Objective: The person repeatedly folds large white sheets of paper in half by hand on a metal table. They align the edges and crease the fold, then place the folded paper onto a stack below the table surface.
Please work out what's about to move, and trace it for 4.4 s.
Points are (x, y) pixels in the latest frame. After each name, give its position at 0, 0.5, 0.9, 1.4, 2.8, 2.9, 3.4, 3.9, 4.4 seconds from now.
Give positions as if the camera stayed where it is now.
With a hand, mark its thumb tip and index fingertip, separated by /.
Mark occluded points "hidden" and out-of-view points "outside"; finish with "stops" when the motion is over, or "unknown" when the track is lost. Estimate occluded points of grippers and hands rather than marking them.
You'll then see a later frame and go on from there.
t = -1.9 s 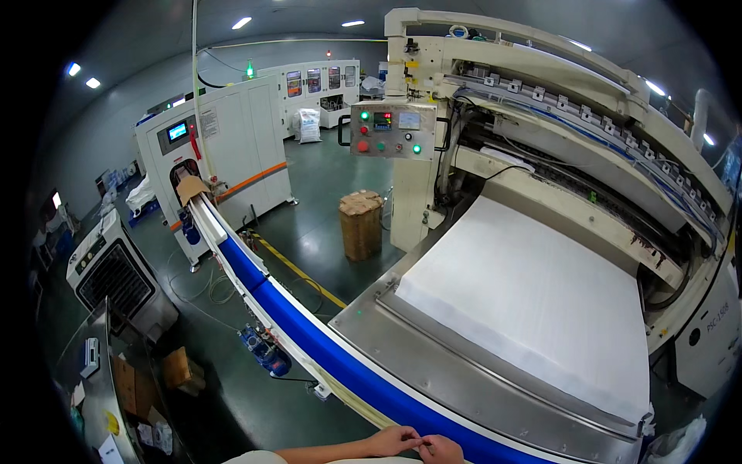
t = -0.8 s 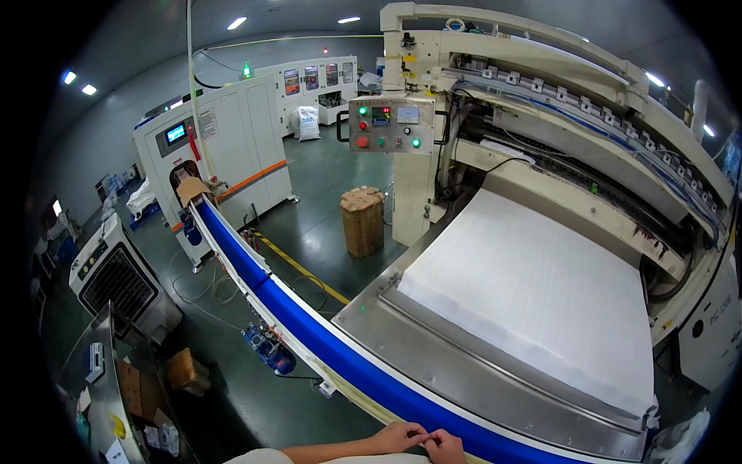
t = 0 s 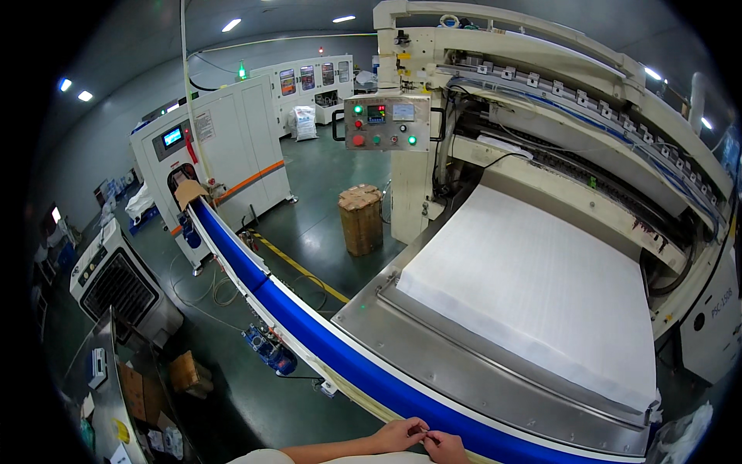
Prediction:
left hand: (424, 436)/(425, 429) (423, 437)/(426, 430) (423, 436)/(429, 429) (424, 438)/(430, 432) (479, 437)/(483, 430) (483, 437)/(485, 429) (446, 392)/(449, 382) (432, 336)/(428, 325) (430, 336)/(427, 325)
right hand: (426, 440)/(426, 436) (426, 440)/(425, 439) (428, 439)/(428, 435) (427, 441)/(428, 438) (482, 441)/(481, 438) (487, 439)/(485, 437) (490, 397)/(489, 391) (446, 298)/(448, 301) (424, 278)/(427, 281)

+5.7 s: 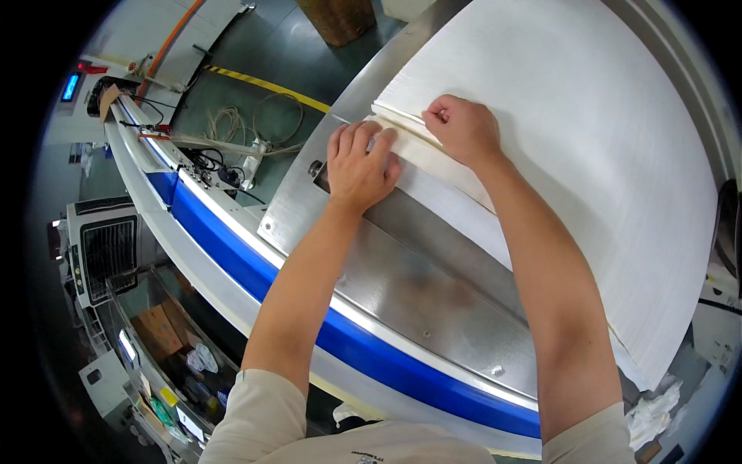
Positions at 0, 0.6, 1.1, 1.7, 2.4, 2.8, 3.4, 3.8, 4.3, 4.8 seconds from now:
long white folded paper stack: (470, 203) (554, 288) (580, 327) (592, 328) (453, 408) (451, 402) (396, 370) stops
left hand: (389, 156)/(392, 129) (351, 143)/(363, 133) (308, 112)/(311, 110) (292, 104)/(307, 97) (239, 284)/(237, 280) (235, 236)/(237, 213) (358, 199)/(353, 178) (393, 209)/(384, 187) (395, 211)/(388, 187) (390, 141)/(393, 110)
right hand: (427, 114)/(435, 114) (623, 334)/(614, 345) (638, 385)/(639, 380) (653, 401)/(655, 396) (588, 451)/(589, 452) (572, 452)/(575, 446) (574, 394)/(574, 394) (488, 208)/(490, 206) (423, 117)/(432, 116) (431, 114)/(435, 115)

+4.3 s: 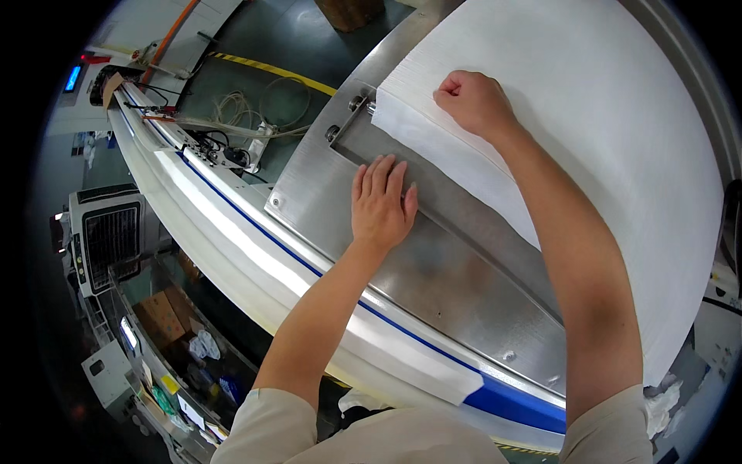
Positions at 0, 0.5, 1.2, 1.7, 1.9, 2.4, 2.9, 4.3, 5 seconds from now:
long white folded paper stack: (487, 174) (488, 169) (500, 207) (554, 268) (568, 292) (558, 297) (553, 310) (459, 380) (344, 326)
left hand: (410, 187)/(403, 163) (407, 115)/(411, 85) (387, 132)/(393, 114) (365, 114)/(376, 105) (338, 92)/(341, 89) (329, 90)/(323, 91) (268, 125)/(275, 120) (264, 208)/(266, 197) (404, 181)/(399, 159)
right hand: (440, 94)/(449, 93) (449, 91)/(452, 93) (461, 130)/(466, 136) (639, 337)/(629, 346) (647, 358)/(641, 364) (642, 385)/(644, 380) (641, 427)/(646, 418) (578, 441)/(580, 432) (574, 295)/(575, 292)

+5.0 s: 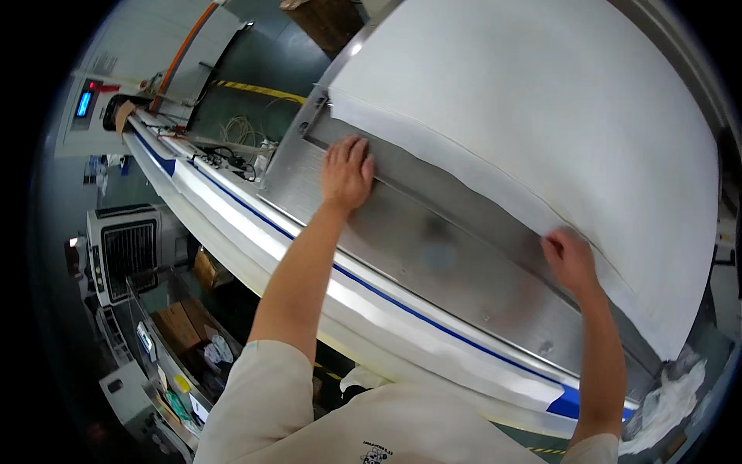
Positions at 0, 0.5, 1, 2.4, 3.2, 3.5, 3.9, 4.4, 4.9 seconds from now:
long white folded paper stack: (493, 180) (493, 180) (433, 143) (574, 274) (588, 299) (496, 372) (454, 362) (486, 381) (520, 382)
left hand: (368, 160)/(362, 143) (375, 162)/(369, 143) (362, 117)/(359, 90) (290, 97)/(294, 97) (249, 127)/(259, 122) (232, 228)/(239, 224) (254, 238)/(252, 235) (257, 212)/(258, 193) (288, 194)/(289, 186)
right hand: (545, 246)/(548, 244) (385, 86)/(392, 86) (389, 83)/(395, 85) (659, 351)/(660, 346) (664, 406)/(667, 397) (623, 430)/(624, 424) (609, 436)/(609, 438) (600, 447)/(605, 440) (607, 427)/(614, 423)

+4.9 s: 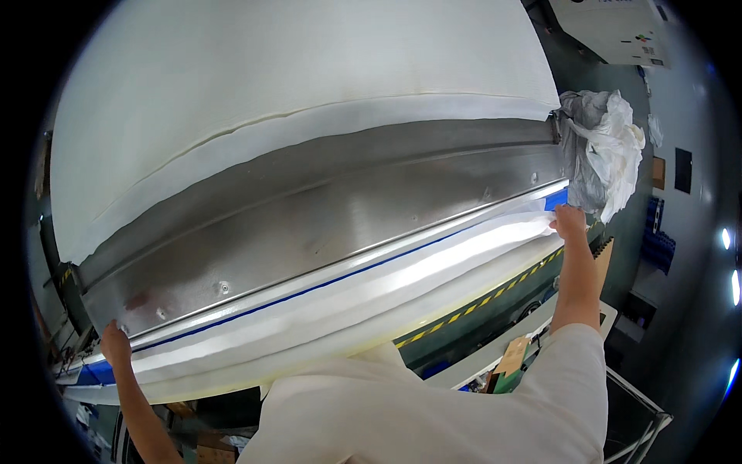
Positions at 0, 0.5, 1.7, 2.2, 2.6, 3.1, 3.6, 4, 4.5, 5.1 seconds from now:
long white folded paper stack: (348, 296) (352, 291) (256, 351) (189, 374) (172, 382) (138, 385) (138, 385) (138, 385) (138, 385) hidden
long white folded paper stack: (313, 122) (313, 122) (313, 122) (313, 122) (313, 122) (313, 122) (313, 122) (313, 122) (313, 122) (149, 191)
left hand: (114, 329)/(113, 322) (111, 317)/(109, 309) (318, 315)/(318, 292) (310, 349)/(308, 333) (295, 351)/(293, 333) (185, 323)/(176, 307) (123, 276)/(110, 269) (122, 267)/(109, 260) (107, 266)/(94, 259) (82, 251)/(72, 246)
right hand: (556, 223)/(559, 214) (560, 218)/(567, 209) (428, 281)/(431, 267) (325, 322)/(314, 306) (263, 299)/(265, 329) (284, 296)/(288, 316) (170, 257)/(176, 248) (80, 226)/(84, 216) (76, 217)/(80, 208) (76, 213)/(79, 206)

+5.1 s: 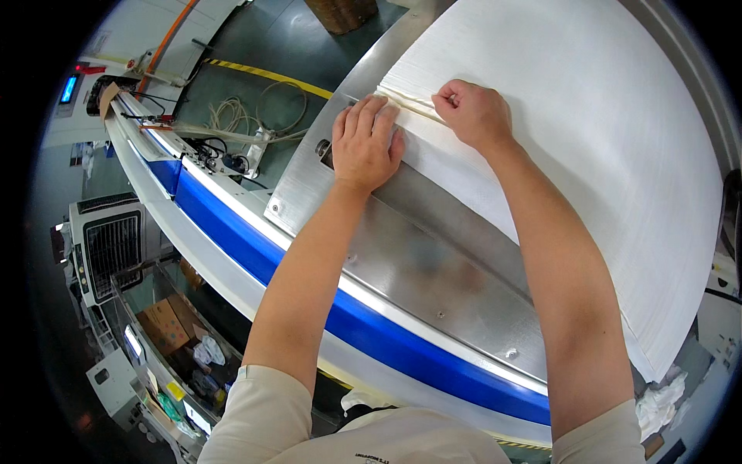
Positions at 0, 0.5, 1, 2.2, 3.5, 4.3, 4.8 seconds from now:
long white folded paper stack: (475, 180) (490, 208) (531, 259) (518, 307) (435, 368) stops
left hand: (397, 131)/(396, 108) (373, 141)/(383, 117) (355, 120)/(359, 114) (247, 158)/(263, 151) (270, 200)/(270, 183) (410, 192)/(406, 168) (396, 152)/(395, 119)
right hand: (440, 99)/(446, 100) (452, 146)/(457, 153) (640, 339)/(630, 348) (641, 421)/(643, 413) (583, 431)/(583, 429) (445, 118)/(452, 117) (438, 102)/(447, 102)

